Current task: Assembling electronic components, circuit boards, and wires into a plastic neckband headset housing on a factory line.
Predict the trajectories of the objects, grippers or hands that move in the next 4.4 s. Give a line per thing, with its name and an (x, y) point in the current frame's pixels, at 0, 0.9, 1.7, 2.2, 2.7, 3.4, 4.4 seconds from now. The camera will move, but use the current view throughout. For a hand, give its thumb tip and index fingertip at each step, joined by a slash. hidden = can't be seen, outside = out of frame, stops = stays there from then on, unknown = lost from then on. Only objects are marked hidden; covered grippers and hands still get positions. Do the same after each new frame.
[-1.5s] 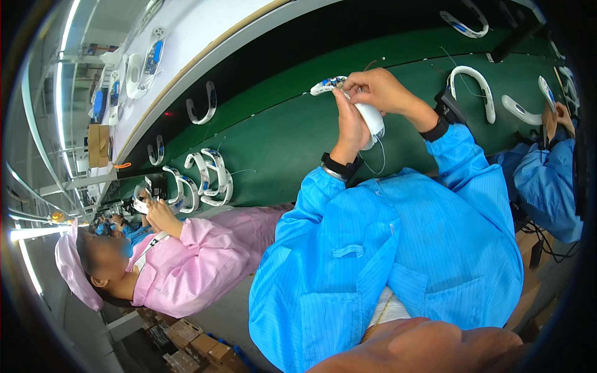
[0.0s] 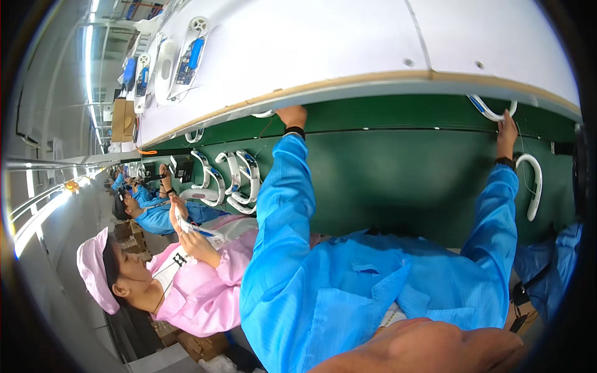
white neckband headset housing: (493, 116) (517, 132) (517, 132) (517, 132) (517, 132) (517, 132) hidden
white neckband headset housing: (266, 114) (367, 137) (364, 182) (358, 219) (365, 206) (361, 205) (367, 210)
left hand: (301, 106)/(292, 101) (344, 95)/(356, 93) (366, 160)/(361, 154) (392, 195)/(378, 176) (353, 185)/(360, 167) (316, 164)/(335, 163) (319, 173)/(339, 172)
right hand: (506, 112)/(503, 110) (403, 150)/(393, 132) (483, 194)/(482, 196) (403, 196)/(413, 196) (407, 212)/(410, 209) (403, 215)/(408, 214) (399, 219)/(407, 207)

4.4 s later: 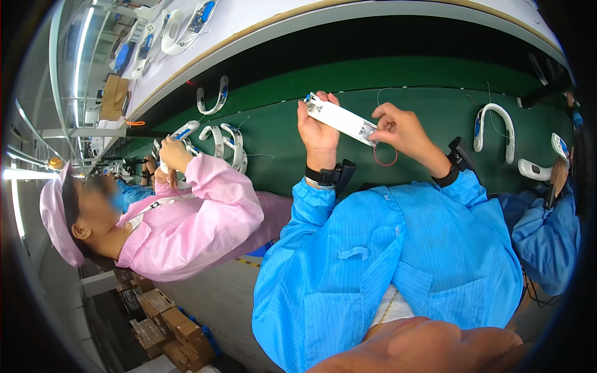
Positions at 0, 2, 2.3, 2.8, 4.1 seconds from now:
white neckband headset housing: (341, 119) (335, 112) (328, 109) (319, 105) (328, 119)
left hand: (298, 103)/(315, 98) (304, 102)/(320, 91) (300, 102)/(315, 90) (301, 103)/(314, 89) (288, 94)/(297, 92)
right hand: (373, 136)/(378, 124) (378, 135)/(377, 132) (370, 131)/(372, 125) (363, 114)/(364, 96) (370, 120)/(356, 138)

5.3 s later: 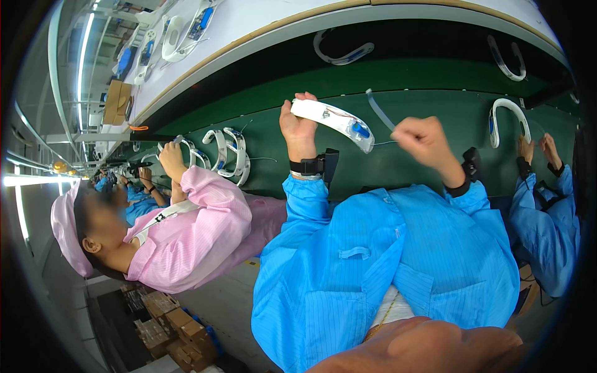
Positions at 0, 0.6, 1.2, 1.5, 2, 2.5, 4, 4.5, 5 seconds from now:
white neckband headset housing: (331, 117) (345, 123) (350, 118) (359, 108) (390, 103) (419, 105) (431, 101) (447, 87) (420, 82)
left hand: (286, 103)/(297, 98) (309, 94)/(319, 94) (313, 92)/(325, 93) (329, 91)/(348, 90) (355, 90)/(384, 82) (396, 98)/(421, 90) (393, 79)/(402, 85) (338, 146)/(339, 145) (352, 148)/(353, 153)
right hand: (398, 137)/(400, 141) (381, 149)/(385, 152) (379, 141)/(382, 148) (384, 136)/(387, 138) (414, 144)/(414, 136) (440, 148)/(449, 131) (438, 139)/(440, 134) (459, 115)/(457, 114) (426, 85)/(420, 81)

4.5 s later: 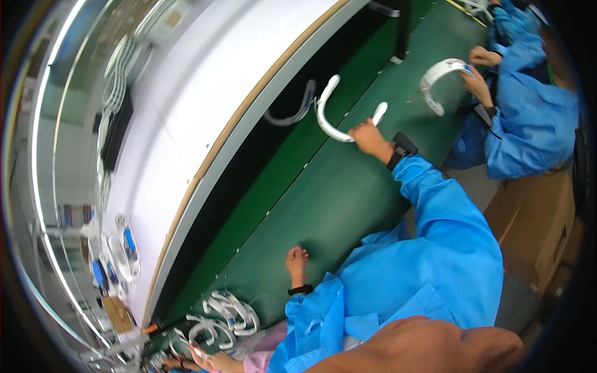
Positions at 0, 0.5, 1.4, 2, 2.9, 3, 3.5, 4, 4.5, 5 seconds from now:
white neckband headset housing: (330, 129) (311, 144) (318, 113) stops
white neckband headset housing: (241, 309) (241, 309) (230, 293) (247, 263) (243, 250) (259, 247) (253, 240) (258, 236) (276, 247) (280, 249)
left hand: (299, 251)/(299, 249) (310, 242)/(314, 244) (239, 294)/(239, 295) (229, 259)/(231, 252) (250, 244)/(240, 240) (262, 240)/(253, 233) (278, 234)/(261, 226) (284, 228)/(264, 222) (242, 241)/(247, 237) (240, 240)/(246, 238)
right hand: (358, 140)/(356, 140) (316, 143)/(309, 145) (299, 203)/(292, 202) (291, 241)/(278, 236) (286, 205)/(288, 209) (281, 208)/(273, 212) (282, 227)/(290, 229) (295, 230)/(304, 228) (308, 231)/(315, 233) (306, 238)/(311, 242)

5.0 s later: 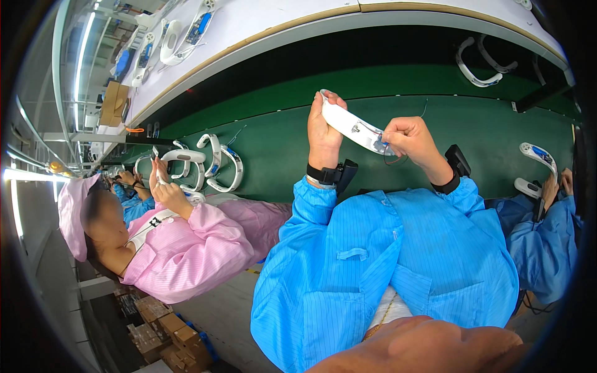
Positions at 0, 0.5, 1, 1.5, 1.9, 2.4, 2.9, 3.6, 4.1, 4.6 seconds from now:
white neckband headset housing: (353, 128) (355, 129) (349, 122) (346, 122) (349, 125) (347, 125) (345, 126) (345, 131) (342, 132) (341, 134)
left hand: (316, 95)/(324, 97) (319, 95)/(327, 99) (321, 103)/(330, 100) (310, 113)/(330, 105) (313, 113)/(330, 105) (318, 116)/(332, 107) (311, 115)/(328, 108) (310, 116)/(325, 110) stops
right hand: (387, 138)/(386, 145) (386, 134)/(387, 140) (371, 135)/(374, 114) (382, 139)/(380, 115) (385, 140)/(380, 116) (387, 140)/(383, 117) (384, 141)/(383, 128) (383, 143)/(380, 135) (378, 147)/(375, 141) (372, 143)/(371, 136)

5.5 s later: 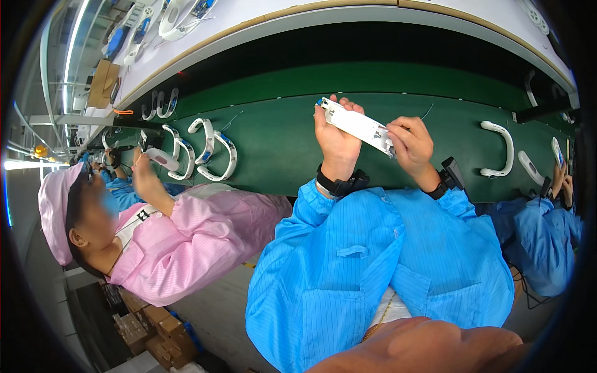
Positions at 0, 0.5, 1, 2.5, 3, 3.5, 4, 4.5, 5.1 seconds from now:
white neckband headset housing: (356, 125) (355, 123) (350, 114) (342, 127) (341, 123) (342, 129) (339, 122) (332, 109) (320, 102)
left hand: (318, 108)/(336, 102) (319, 107)/(339, 101) (317, 103)/(342, 94) (295, 103)/(300, 104) (301, 98)/(307, 97) (308, 92)/(317, 94) (308, 90)/(316, 92) (297, 98)/(320, 94) (297, 104)/(325, 92)
right hand: (388, 136)/(391, 129) (385, 130)/(389, 124) (388, 129)/(388, 113) (483, 168)/(469, 150) (423, 168)/(411, 170) (367, 160)/(374, 169) (362, 152)/(367, 161) (359, 139)/(360, 126) (349, 127)/(351, 111)

